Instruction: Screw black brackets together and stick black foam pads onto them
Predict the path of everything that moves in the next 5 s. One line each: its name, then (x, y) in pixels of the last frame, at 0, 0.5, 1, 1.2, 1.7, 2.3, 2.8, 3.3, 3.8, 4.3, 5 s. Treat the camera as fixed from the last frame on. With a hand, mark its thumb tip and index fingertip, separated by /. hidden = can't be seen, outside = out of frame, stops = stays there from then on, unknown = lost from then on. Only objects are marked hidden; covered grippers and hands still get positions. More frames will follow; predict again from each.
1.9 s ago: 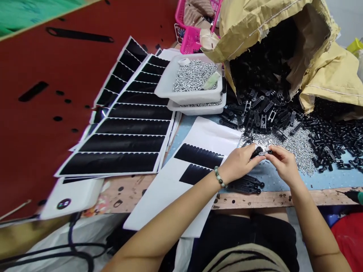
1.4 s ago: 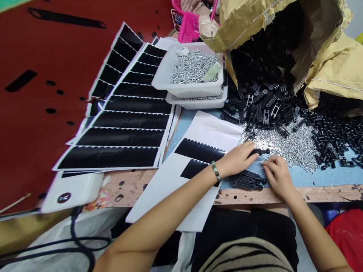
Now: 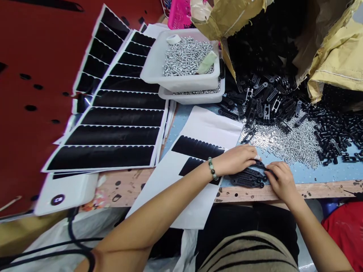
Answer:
black plastic bracket: (263, 167) (256, 163) (256, 163) (256, 163) (256, 163) (256, 163) (256, 163) (256, 163) hidden hidden hidden
black plastic bracket: hidden hidden (270, 122) (272, 131) (272, 135) (267, 140) (259, 141) (261, 157) (258, 161) stops
bunch of black brackets: (247, 178) (247, 178) (247, 178) (247, 178) (247, 178) (247, 178) (247, 178) (247, 178) (247, 178) (247, 178) (255, 179)
left hand: (257, 163)/(262, 164) (259, 156)/(261, 154) (270, 128)/(274, 125) (273, 137)/(276, 135) (270, 140)/(273, 138) (271, 145)/(267, 147) (259, 143)/(259, 144) (262, 155)/(265, 157) (287, 137)/(288, 135) (283, 129)/(287, 131) (254, 166)/(255, 172)
right hand: (268, 172)/(264, 169) (287, 132)/(289, 124) (314, 133)/(315, 131) (312, 133)/(312, 128) (280, 137)/(283, 134) (274, 142)/(277, 139) (270, 160)/(267, 160) (269, 165)/(264, 162) (296, 138)/(293, 140) (291, 146)/(290, 145) (282, 148)/(279, 141)

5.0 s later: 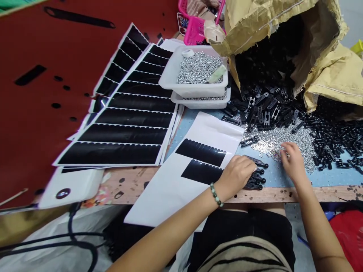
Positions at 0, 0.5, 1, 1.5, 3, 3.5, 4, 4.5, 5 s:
green electric screwdriver: hidden hidden hidden hidden hidden (357, 215) (294, 168) (256, 164) (243, 159)
left hand: (254, 167)/(254, 174) (269, 153)/(274, 151) (287, 134)/(288, 136) (246, 174)/(250, 173) (254, 187)/(254, 163) (257, 185)/(257, 157) stops
right hand: (280, 152)/(277, 146) (297, 143)/(293, 142) (263, 172)/(261, 174) (267, 166)/(262, 163) (262, 190)/(261, 187) outside (288, 154)/(292, 151) (278, 159)/(280, 155) (277, 160)/(278, 155)

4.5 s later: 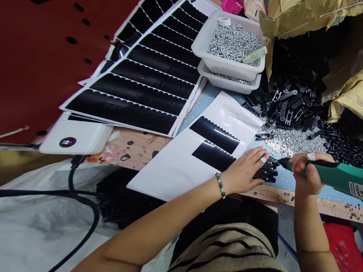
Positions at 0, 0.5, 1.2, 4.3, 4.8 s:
green electric screwdriver: (332, 175) (328, 173) (326, 167) hidden (345, 214)
right hand: (309, 166)/(309, 162) (307, 166)/(308, 161) (299, 164)/(300, 160) unknown

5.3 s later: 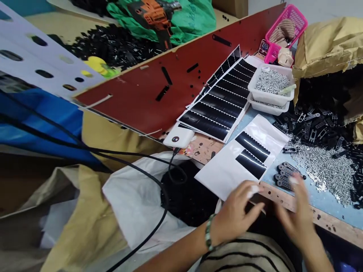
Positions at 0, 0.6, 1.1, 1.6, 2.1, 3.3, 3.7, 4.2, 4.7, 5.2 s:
partly used white sheet of black foam pads: (244, 157) (242, 157) (241, 157) (241, 162) (238, 160) (247, 143) stops
strip of black foam pads: (256, 170) (256, 170) (248, 167) (241, 164) (233, 162) (266, 156) (270, 157) (278, 190) (279, 189) (280, 185)
left hand: (259, 203)/(263, 192) (239, 185)/(243, 183) (243, 181)/(241, 189) (241, 183)/(240, 193) (239, 181)/(243, 184) (262, 139)/(275, 167) (277, 162)/(279, 152) (271, 191)/(282, 187) (272, 190)/(283, 186) (278, 189)/(284, 189)
right hand: (261, 200)/(269, 177) (246, 198)/(239, 187) (239, 178)/(239, 167) (241, 173)/(237, 174) (241, 165)/(247, 169) (264, 159)/(265, 156) (282, 165)/(280, 157) (295, 184)/(299, 179) (292, 186)/(290, 187) (288, 189)/(287, 184)

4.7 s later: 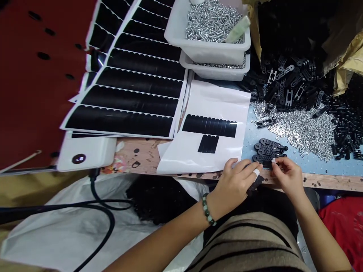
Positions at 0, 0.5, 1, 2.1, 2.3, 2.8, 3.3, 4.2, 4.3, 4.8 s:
strip of black foam pads: (256, 181) (256, 177) (250, 179) (252, 175) (253, 176) (254, 176) (252, 174) (249, 170) (249, 170) (252, 167)
left hand: (252, 177)/(264, 168) (257, 175)/(264, 171) (249, 174)/(260, 164) (254, 170)/(264, 159) (254, 171)/(263, 159) (256, 170)/(264, 159) (253, 167)/(268, 158) (250, 165)/(261, 152) (251, 164)/(261, 152) (249, 163)/(266, 150)
right hand: (273, 164)/(272, 165) (268, 172)/(267, 167) (271, 158)/(269, 159) (274, 153)/(274, 154) (274, 152)/(275, 154) (273, 152)/(273, 153) (261, 167)/(257, 164) (269, 147)/(267, 149) (269, 147)/(267, 148) (258, 164)/(250, 161)

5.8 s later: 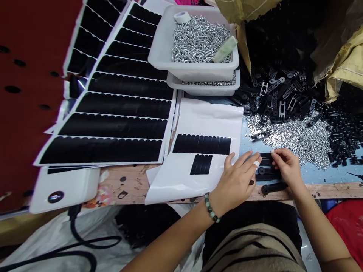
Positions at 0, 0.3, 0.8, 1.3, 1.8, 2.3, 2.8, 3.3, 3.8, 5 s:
bunch of black brackets: (269, 171) (269, 171) (269, 171) (270, 172) (279, 183) (262, 169) stops
left hand: (253, 174)/(264, 162) (257, 172)/(266, 159) (271, 196)/(265, 153) (267, 183)/(270, 158) (282, 187)/(280, 185) (264, 177)/(255, 150) (268, 178)/(266, 145) (263, 194)/(270, 181) (262, 198)/(273, 186) (189, 233)/(204, 228)
right hand: (272, 154)/(270, 155) (272, 154)/(270, 155) (281, 172)/(290, 156) (267, 186)/(263, 167) (293, 182)/(282, 162) (274, 150)/(273, 161) (269, 176)/(262, 176) (281, 174)/(278, 176) (280, 174)/(276, 176) (200, 201)/(192, 193)

